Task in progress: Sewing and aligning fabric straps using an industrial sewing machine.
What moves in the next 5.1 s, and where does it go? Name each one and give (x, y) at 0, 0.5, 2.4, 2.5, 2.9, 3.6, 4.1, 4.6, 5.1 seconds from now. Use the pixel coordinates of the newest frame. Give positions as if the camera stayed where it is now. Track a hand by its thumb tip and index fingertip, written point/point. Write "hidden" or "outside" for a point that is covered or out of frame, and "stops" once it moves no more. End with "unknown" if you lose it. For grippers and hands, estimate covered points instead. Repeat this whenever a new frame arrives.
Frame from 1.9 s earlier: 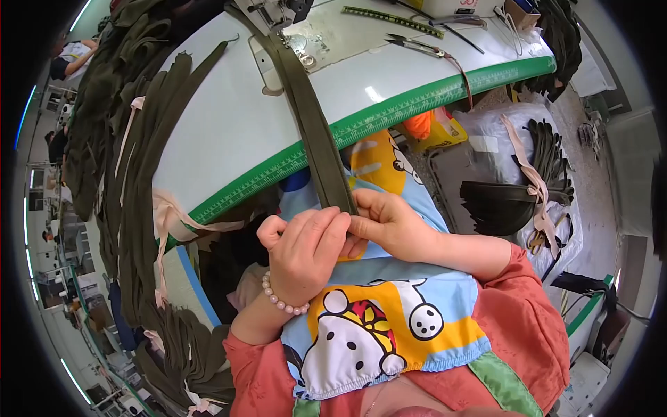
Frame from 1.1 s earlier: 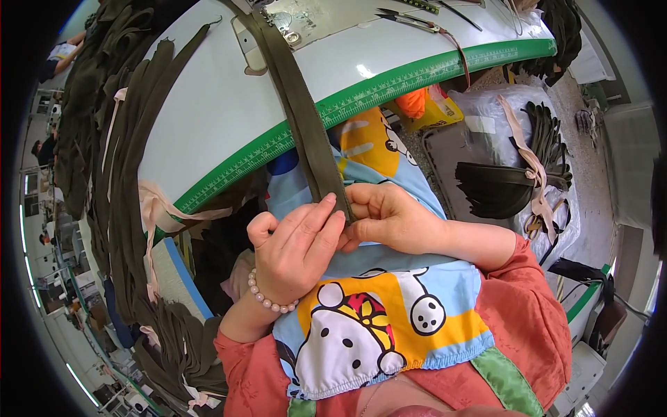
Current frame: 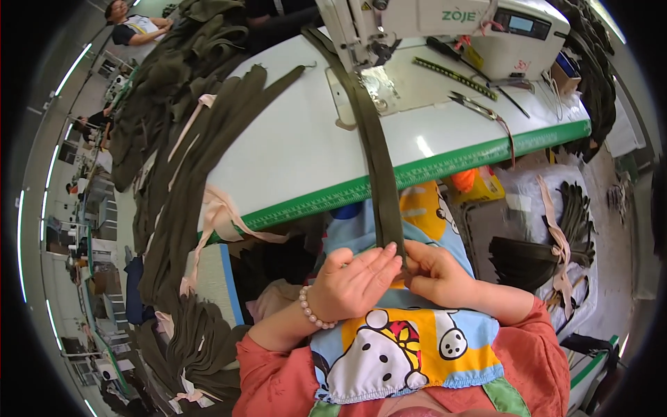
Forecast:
olive green fabric strap: (371, 130) (362, 119) (355, 93) (355, 94) (355, 99) (356, 98) (357, 98) (366, 114) (371, 133)
left hand: (388, 269)/(394, 257) (375, 255)/(378, 244) (371, 249)/(383, 240) (372, 250)/(384, 241) (363, 256)/(383, 240) (370, 245)/(381, 238) (379, 252)/(382, 248) (388, 269)/(390, 263) (364, 143)/(362, 125)
right hand: (409, 283)/(385, 253) (406, 252)/(400, 233) (402, 238)/(396, 230) (401, 239)/(395, 231) (407, 240)/(396, 231) (401, 240)/(394, 230) (399, 252)/(394, 238) (404, 269)/(401, 257) (400, 277)/(395, 267)

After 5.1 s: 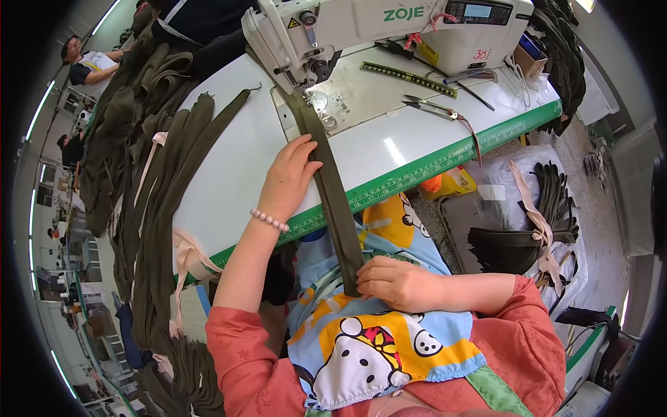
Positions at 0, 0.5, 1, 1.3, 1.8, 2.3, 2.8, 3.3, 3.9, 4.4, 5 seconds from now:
olive green fabric strap: (321, 156) (324, 159) (324, 160) (324, 158) (324, 156) (321, 147) (317, 137) (315, 130) (311, 124) (317, 129) (313, 125)
left hand: (317, 165)/(313, 147) (322, 169)/(318, 149) (329, 175)/(320, 145) (333, 177)/(318, 140) (333, 180)/(318, 139) (328, 165)/(315, 128) (320, 154)/(311, 122) (321, 168)/(317, 141) (333, 178)/(320, 144) (326, 157)/(313, 128) (317, 144)/(308, 116)
right hand: (372, 299)/(365, 291) (377, 297)/(371, 290) (377, 299)/(373, 291) (378, 300)/(370, 293) (380, 301)/(369, 291) (373, 285)/(367, 276) (367, 268)/(362, 260) (373, 267)/(365, 259) (367, 264)/(359, 258) (359, 241)/(353, 233) (350, 224)/(344, 215)

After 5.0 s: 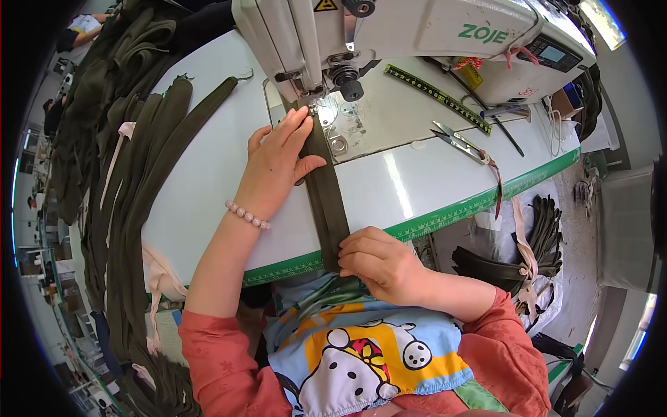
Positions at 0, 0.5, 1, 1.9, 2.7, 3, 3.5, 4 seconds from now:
olive green fabric strap: (316, 141) (311, 134) (308, 126) (314, 140) stops
left hand: (316, 161)/(309, 124) (320, 196)/(320, 158) (324, 193)/(322, 159) (313, 153)/(312, 127) (328, 220)/(333, 208) (324, 218)/(332, 207) (322, 218)/(332, 208) (325, 224)/(336, 210)
right hand: (348, 270)/(344, 264) (347, 271)/(343, 264) (348, 264)/(345, 258) (338, 222)/(337, 214) (356, 233)/(353, 218) stops

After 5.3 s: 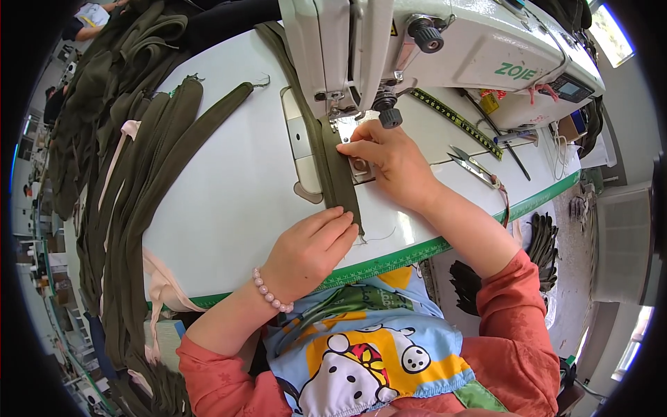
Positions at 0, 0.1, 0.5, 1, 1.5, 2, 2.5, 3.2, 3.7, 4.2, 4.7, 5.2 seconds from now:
olive green fabric strap: (324, 141) (324, 141) (322, 136) (319, 129) (315, 121) (314, 121) (315, 121) (313, 119) (307, 111) (301, 109) (288, 86) (287, 72)
left hand: (340, 241)/(350, 228) (339, 237)/(349, 224) (334, 213)/(345, 202) (327, 189)/(338, 177) (325, 163)/(333, 152) (324, 159)/(329, 150) (323, 160)/(330, 151) (321, 160)/(329, 147) (315, 157)/(328, 138) (314, 156)/(328, 138) (308, 143)/(320, 126) (304, 139)/(313, 124)
right hand: (378, 156)/(345, 148) (378, 157)/(345, 149) (379, 160)/(346, 152) (375, 162)/(346, 152) (374, 163)/(345, 149) (370, 169)/(344, 156) (371, 168)/(346, 153) (373, 164)/(344, 146) (373, 161)/(341, 138) (373, 163)/(341, 138) (374, 159)/(346, 137) (378, 146)/(361, 137)

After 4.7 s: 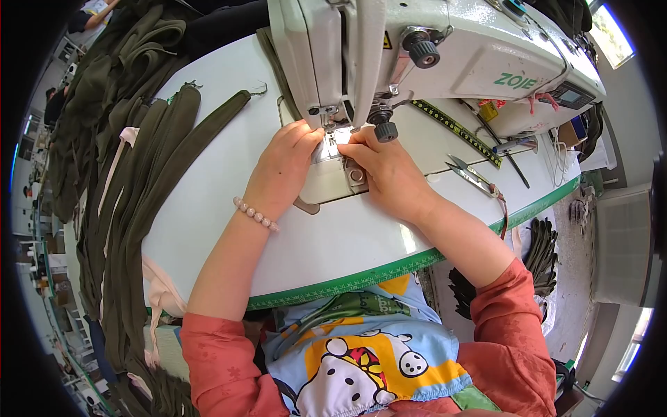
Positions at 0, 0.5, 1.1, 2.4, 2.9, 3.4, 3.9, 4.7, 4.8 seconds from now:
olive green fabric strap: (286, 94) (284, 80) (283, 181) (317, 230) (293, 235) (309, 237) (355, 305) (345, 298) (351, 295)
left hand: (306, 152)/(317, 135) (301, 148)/(310, 133) (312, 345)/(317, 331) (284, 152)/(256, 109) (252, 125)/(235, 110) (273, 148)/(267, 130) (343, 275)/(333, 263) (256, 237)/(264, 221) (276, 259)/(267, 241)
right hand: (371, 168)/(343, 146) (376, 155)/(358, 145) (344, 260)/(306, 255) (346, 266)/(339, 240) (320, 317)/(311, 296) (345, 303)/(344, 293) (355, 312)/(354, 289) (338, 288)/(335, 272) (340, 283)/(337, 267)

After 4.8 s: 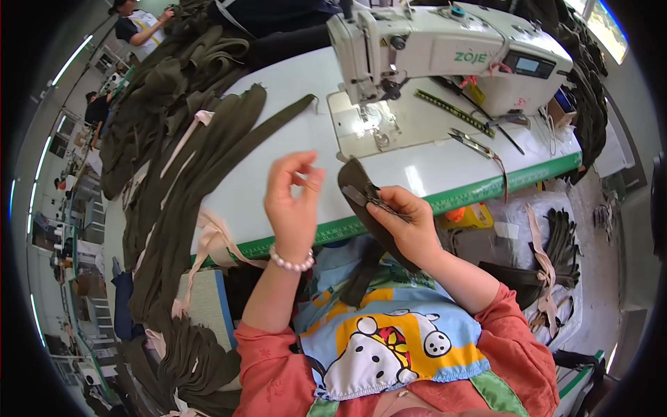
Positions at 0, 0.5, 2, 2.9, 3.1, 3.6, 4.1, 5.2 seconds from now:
olive green fabric strap: (379, 224) (377, 240) (360, 235) (359, 242) (360, 242) (361, 253) (362, 260) (363, 263)
thread snips with ribbon: (473, 144) (473, 144) (473, 144) (473, 144) (473, 144) (473, 144) (473, 144) (412, 213)
left hand: (326, 172)/(322, 159) (355, 217)/(357, 205) (349, 229)/(325, 210) (352, 223)/(343, 204) (350, 220)/(346, 205) (359, 228)/(360, 219) (363, 220)/(363, 211) (370, 221)/(370, 202)
right hand: (371, 212)/(369, 200) (377, 213)/(366, 209) (355, 217)/(359, 215) (358, 215)/(357, 212) (360, 217)/(359, 214) (362, 199)/(359, 198) (379, 195)/(378, 181) (392, 216)/(395, 219)

